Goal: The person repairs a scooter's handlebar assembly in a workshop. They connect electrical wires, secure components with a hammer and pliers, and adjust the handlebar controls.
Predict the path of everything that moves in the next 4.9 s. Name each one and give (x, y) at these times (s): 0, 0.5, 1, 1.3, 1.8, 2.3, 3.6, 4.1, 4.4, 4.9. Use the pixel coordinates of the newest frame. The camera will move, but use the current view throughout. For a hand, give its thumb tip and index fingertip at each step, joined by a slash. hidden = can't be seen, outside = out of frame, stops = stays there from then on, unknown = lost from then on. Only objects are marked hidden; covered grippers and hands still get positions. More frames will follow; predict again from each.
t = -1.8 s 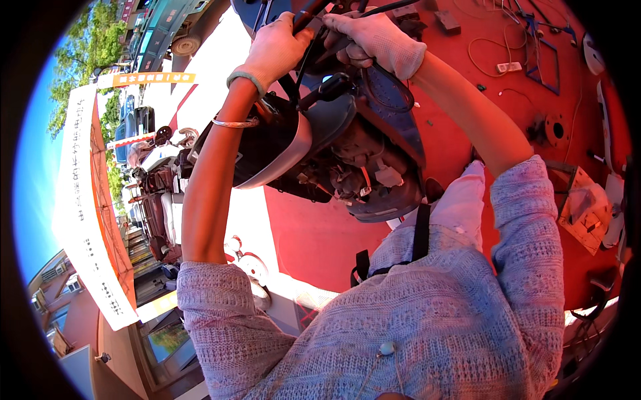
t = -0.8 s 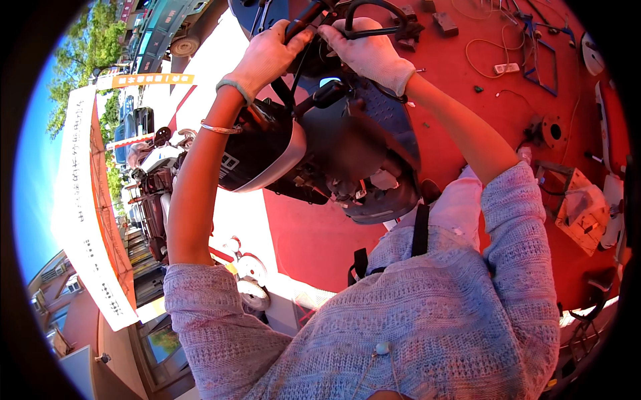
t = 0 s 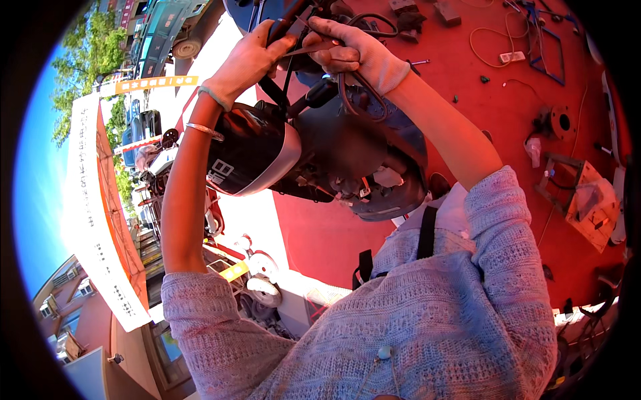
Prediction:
black-handled scissors: (347, 55) (355, 30) (339, 23) (306, 22) (413, 60) (474, 95) (505, 2) outside outside outside
left hand: (293, 38)/(289, 38) (293, 36)/(284, 41) (294, 35)/(285, 37) (296, 32)/(281, 31) (301, 26)/(282, 24) (295, 28)/(281, 16) (290, 67)/(276, 53) outside outside outside
right hand: (319, 16)/(304, 43) (306, 28)/(302, 42) (300, 29)/(313, 39) (300, 30)/(313, 31) (369, 46)/(377, 69) (451, 75)/(452, 96) outside outside outside outside

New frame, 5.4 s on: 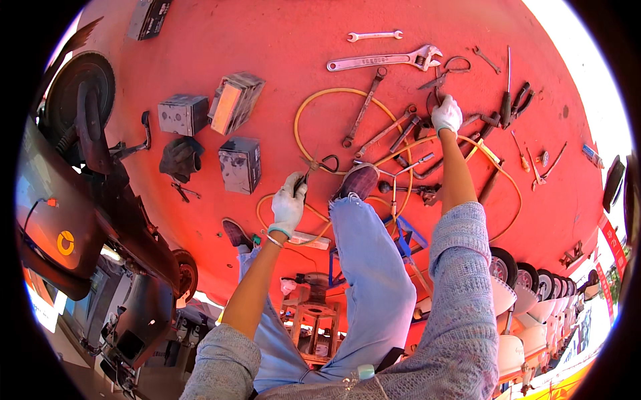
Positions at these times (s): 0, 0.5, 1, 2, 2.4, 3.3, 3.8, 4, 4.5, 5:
black-handled scissors: (317, 167) (248, 207) hidden hidden hidden hidden hidden hidden hidden hidden
rusty brown scissors: (443, 78) (347, 241) outside (221, 399) (208, 389) (252, 395) (265, 390) (265, 388) (270, 385) (285, 386)
left hand: (302, 186)/(297, 176) (282, 272)/(277, 256) (165, 399)/(168, 387) outside/(218, 397) (210, 395)/(210, 392) outside/(255, 393) (267, 391)/(266, 387) (265, 390)/(264, 385) (269, 388)/(269, 384) (287, 390)/(285, 387)
right hand: (439, 103)/(445, 101) (379, 242)/(372, 240) outside (127, 378)/(120, 377) (174, 386)/(172, 383) (250, 396)/(252, 394) (264, 391)/(265, 389) (264, 390)/(265, 388) (268, 385)/(270, 385) (285, 387)/(286, 385)

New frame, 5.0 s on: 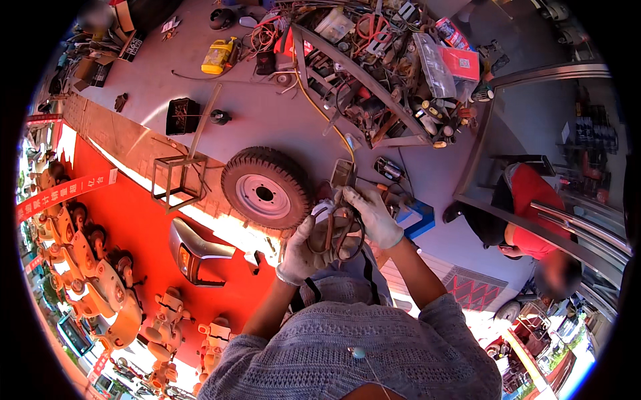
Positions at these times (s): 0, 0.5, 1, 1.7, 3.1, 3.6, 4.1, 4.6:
rusty brown scissors: (340, 215) (285, 214) (294, 201) hidden hidden hidden hidden (319, 83)
wooden-handled hammer: hidden hidden hidden hidden (359, 69) (343, 81) (306, 114) (358, 171)
left hand: (323, 224)/(344, 219) (287, 226)/(293, 225) (297, 208)/(304, 208) (336, 79)/(325, 79) (364, 76)/(361, 83) (336, 101)/(330, 102) (302, 160)/(296, 161) (321, 87)/(305, 90)
right hand: (348, 189)/(337, 200) (332, 81)/(334, 82) (356, 75)/(357, 82) (348, 79)/(346, 81) (384, 77)/(382, 75) (384, 84)/(383, 83) (343, 94)/(354, 94) (345, 171)/(344, 176)

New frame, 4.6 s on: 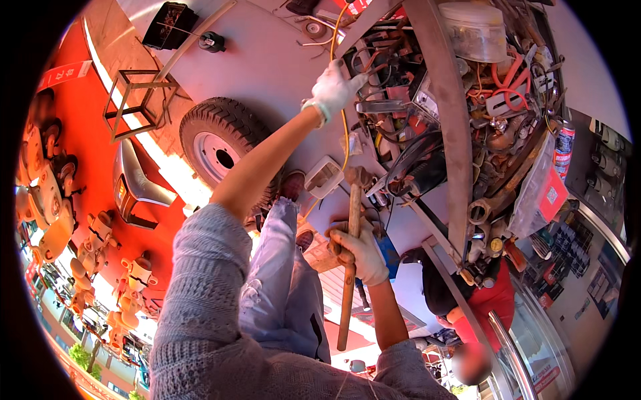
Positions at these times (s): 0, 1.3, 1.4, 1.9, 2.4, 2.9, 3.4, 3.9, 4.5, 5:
rusty brown scissors: (363, 68) (210, 364) (207, 376) (216, 393) (213, 398) outside outside outside outside outside
wooden-handled hammer: (353, 240) (201, 354) (195, 357) (208, 393) (208, 396) outside (212, 397) (216, 394) (213, 399) outside
left hand: (363, 77)/(336, 65) (217, 368)/(215, 363) (216, 379)/(213, 376) (220, 394)/(217, 393) outside/(216, 399) outside outside outside outside outside
right hand: (337, 232)/(331, 234) (206, 355)/(209, 352) (197, 357)/(200, 355) (211, 394)/(214, 393) (211, 398)/(212, 397) outside (215, 398)/(214, 398) (217, 394)/(218, 396) (215, 399)/(214, 397) outside

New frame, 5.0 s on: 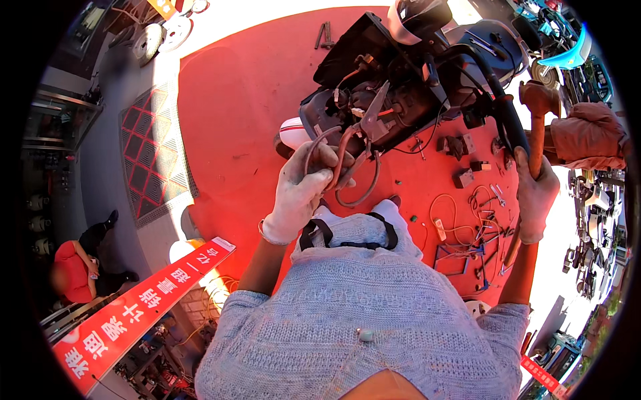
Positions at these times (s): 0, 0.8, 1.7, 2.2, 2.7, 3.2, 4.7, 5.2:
rusty brown scissors: (359, 138) (317, 93) (364, 67) (405, 80) (401, 61) (379, 29) (369, 54) (384, 49)
wooden-handled hammer: (535, 160) (507, 178) (397, 110) (405, 113) (377, 75) (329, 66) (329, 47) (340, 60)
left hand: (324, 172)/(330, 159) (276, 111)/(290, 106) (320, 58)/(335, 56) (394, 82)/(417, 84) (402, 76)/(429, 65) (377, 8)/(400, 13) (382, 48)/(386, 49) (416, 29)/(407, 56)
right hand: (518, 149)/(521, 160) (482, 159)/(484, 152) (380, 95)/(369, 99) (395, 96)/(380, 95) (387, 63)/(377, 63) (377, 76)/(368, 52) (367, 67)/(371, 58) (355, 65)/(352, 60)

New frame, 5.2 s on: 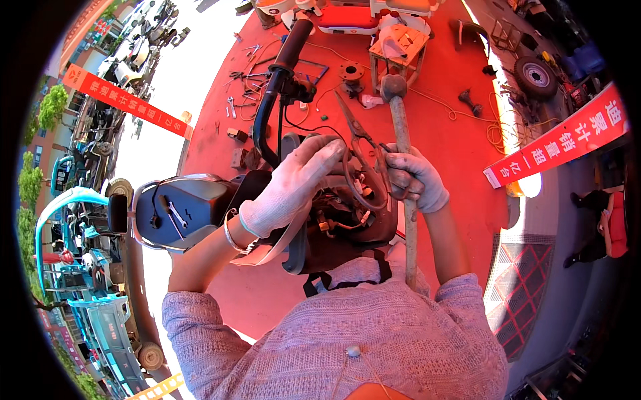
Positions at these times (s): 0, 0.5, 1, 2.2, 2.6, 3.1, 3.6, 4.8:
rusty brown scissors: (365, 152) (347, 141) (337, 125) (333, 131) (333, 134) (333, 130) (332, 125) (336, 117)
wooden-handled hammer: (406, 165) (416, 143) (446, 167) (442, 172) (441, 182) (426, 191) (400, 190) (384, 168)
left hand: (330, 142)/(344, 139) (335, 119)/(353, 125) (318, 97)/(334, 107) (318, 102)/(333, 114) (313, 103)/(330, 113) (313, 100)/(328, 113) (308, 96)/(328, 104) (310, 89)/(331, 92)
right hand: (396, 153)/(393, 162) (399, 133)/(395, 145) (433, 154)/(427, 163) (430, 159)/(424, 169) (427, 169)/(420, 170) (413, 180)/(408, 184) (404, 182)/(383, 186) (373, 160)/(374, 158)

